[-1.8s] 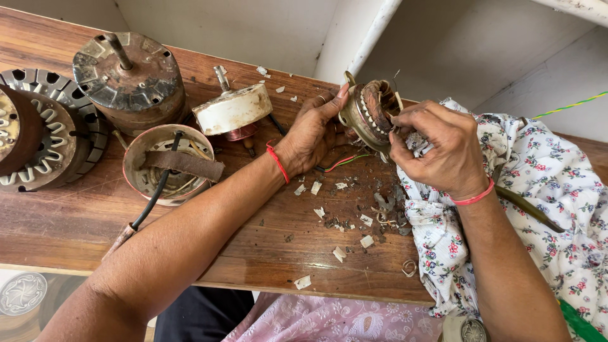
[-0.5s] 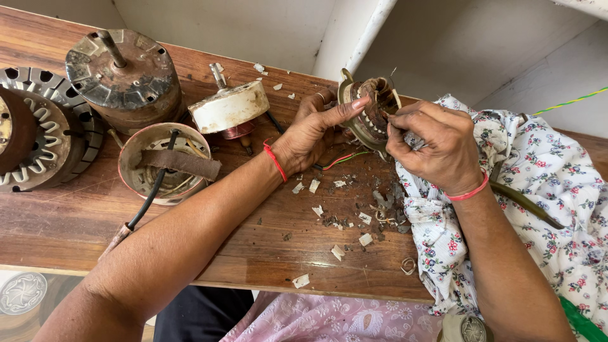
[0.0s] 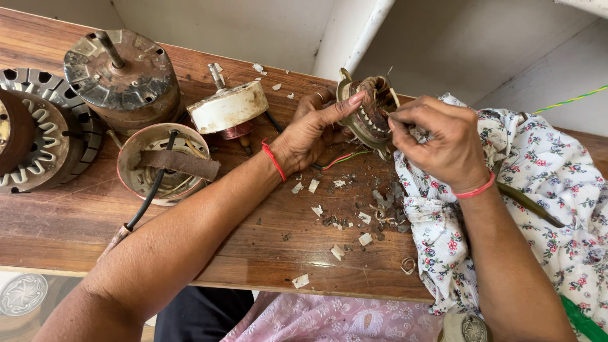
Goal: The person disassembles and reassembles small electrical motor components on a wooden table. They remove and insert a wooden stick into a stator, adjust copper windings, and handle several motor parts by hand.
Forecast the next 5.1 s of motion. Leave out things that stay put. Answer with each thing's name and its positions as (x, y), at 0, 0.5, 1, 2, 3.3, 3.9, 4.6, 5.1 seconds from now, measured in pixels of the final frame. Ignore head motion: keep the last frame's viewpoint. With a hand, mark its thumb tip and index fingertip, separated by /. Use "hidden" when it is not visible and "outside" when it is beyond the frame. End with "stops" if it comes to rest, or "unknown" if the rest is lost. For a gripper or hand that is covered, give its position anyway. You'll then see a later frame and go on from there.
left hand: (353, 99)/(354, 97) (349, 91)/(357, 93) (342, 86)/(354, 93) (335, 87)/(343, 93) (336, 86)/(348, 89) (340, 92)/(355, 87) (341, 94)/(355, 92) (336, 92)/(353, 91)
right hand: (392, 122)/(395, 118) (384, 129)/(393, 120) (390, 128)/(390, 117) (385, 126)/(384, 123) (377, 135)/(384, 127) (393, 116)/(394, 113) (423, 100)/(417, 107) (402, 122)/(404, 104)

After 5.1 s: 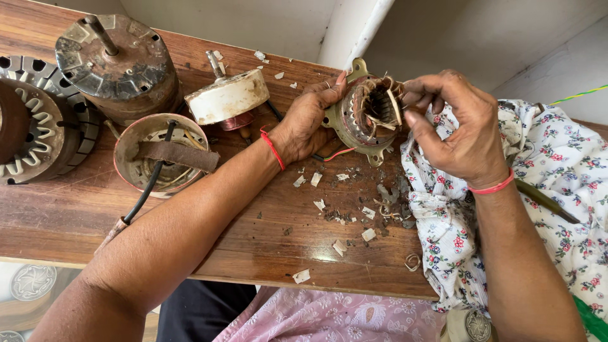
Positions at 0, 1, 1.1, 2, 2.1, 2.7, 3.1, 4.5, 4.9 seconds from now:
left hand: (340, 81)/(358, 81) (339, 84)/(357, 78) (340, 84)/(357, 79) (342, 81)/(358, 78) (341, 81)/(358, 79) (345, 80)/(363, 83) (349, 83)/(366, 87) (354, 102)/(366, 96) (363, 104)/(369, 89)
right hand: (408, 113)/(411, 94) (382, 150)/(389, 127) (383, 149)/(392, 127) (398, 143)/(414, 131) (400, 144)/(416, 132) (395, 106)/(408, 71) (392, 97)/(391, 90) (421, 92)/(428, 74) (402, 110)/(402, 98)

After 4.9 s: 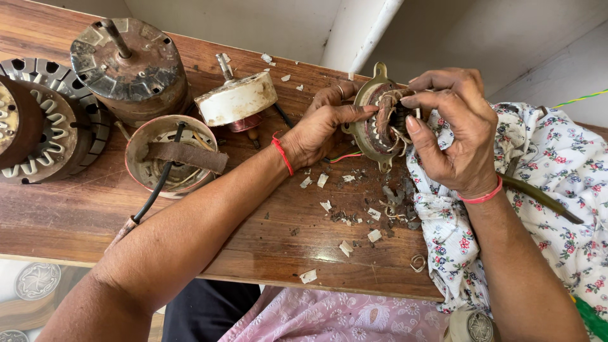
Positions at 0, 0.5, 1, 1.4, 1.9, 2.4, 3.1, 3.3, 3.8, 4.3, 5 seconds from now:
small copper-wound stator with olive metal flange: (382, 118) (382, 120) (383, 122) (383, 123) (383, 124) (382, 125) (382, 125) (387, 126) stops
left hand: (371, 108)/(377, 93) (370, 108)/(378, 93) (375, 115)/(381, 101) (374, 118)/(382, 99) (372, 119)/(381, 102) (371, 120)/(380, 102) (373, 121)/(383, 103) stops
right hand: (412, 115)/(412, 102) (395, 131)/(406, 122) (394, 119)/(404, 120) (415, 113)/(421, 118) (418, 116)/(424, 120) (406, 108)/(411, 102) (406, 101)/(412, 98) (409, 95)/(408, 89) (466, 87)/(468, 88) (416, 116)/(422, 110) (403, 101)/(407, 103)

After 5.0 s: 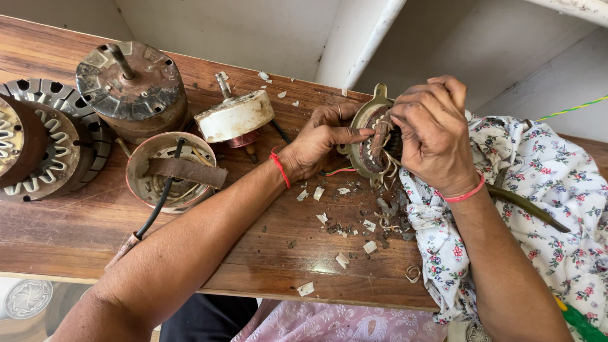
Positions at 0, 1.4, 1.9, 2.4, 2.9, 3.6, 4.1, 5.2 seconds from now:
right hand: (392, 113)/(396, 115) (393, 124)/(398, 115) (399, 117)/(403, 115) (389, 117)/(402, 120) (391, 117)/(403, 114) (394, 126)/(396, 113) (393, 124)/(392, 114) (394, 135)/(403, 126)

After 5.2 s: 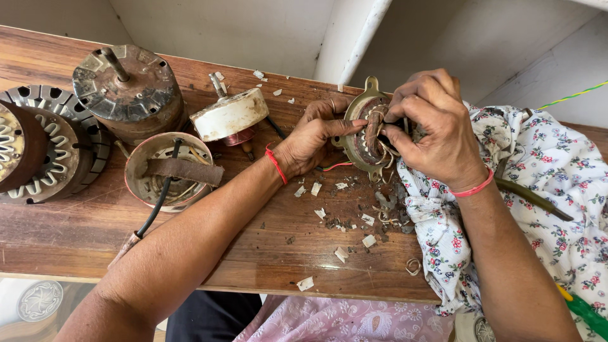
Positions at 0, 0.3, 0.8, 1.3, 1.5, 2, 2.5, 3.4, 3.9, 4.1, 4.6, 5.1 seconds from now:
small copper-wound stator with olive metal flange: (372, 130) (371, 129) (374, 130) (374, 132) (373, 131) (379, 129) (383, 128) (386, 129) (384, 128) (383, 127) (381, 128) (386, 129)
left hand: (360, 123)/(369, 111) (361, 122)/(367, 113) (361, 123)/(369, 109) (363, 126)/(371, 111) (365, 129)/(373, 108) (380, 144)/(375, 102) (382, 146)/(379, 101) (389, 151)/(382, 101) (380, 147)/(378, 102) (376, 141)/(376, 101) (370, 128)/(373, 101) (382, 142)/(380, 102)
right hand: (389, 130)/(397, 121) (383, 129)/(386, 122) (391, 133)/(392, 132) (389, 135)/(387, 133) (401, 136)/(394, 131) (394, 142)/(408, 114) (397, 144)/(413, 118) (403, 144)/(415, 118) (408, 135)/(415, 119) (399, 128)/(408, 117) (406, 127)/(414, 119) (420, 125)/(421, 114)

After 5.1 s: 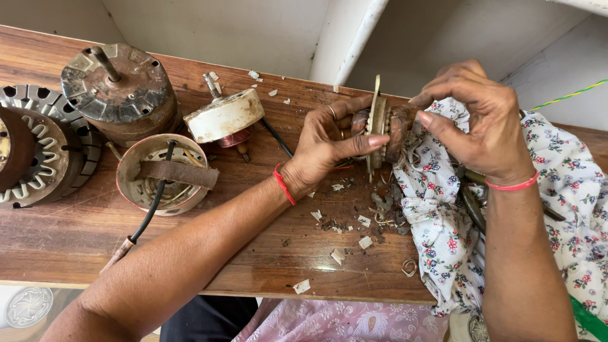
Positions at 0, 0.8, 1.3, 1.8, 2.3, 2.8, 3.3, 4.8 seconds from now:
left hand: (377, 142)/(375, 101) (388, 155)/(380, 104) stops
right hand: (415, 125)/(416, 114) (408, 145)/(409, 121) (405, 142)/(409, 121) (405, 134)/(413, 119) (399, 136)/(413, 123) (400, 137)/(407, 122) (407, 128)/(406, 120) (410, 127)/(413, 114)

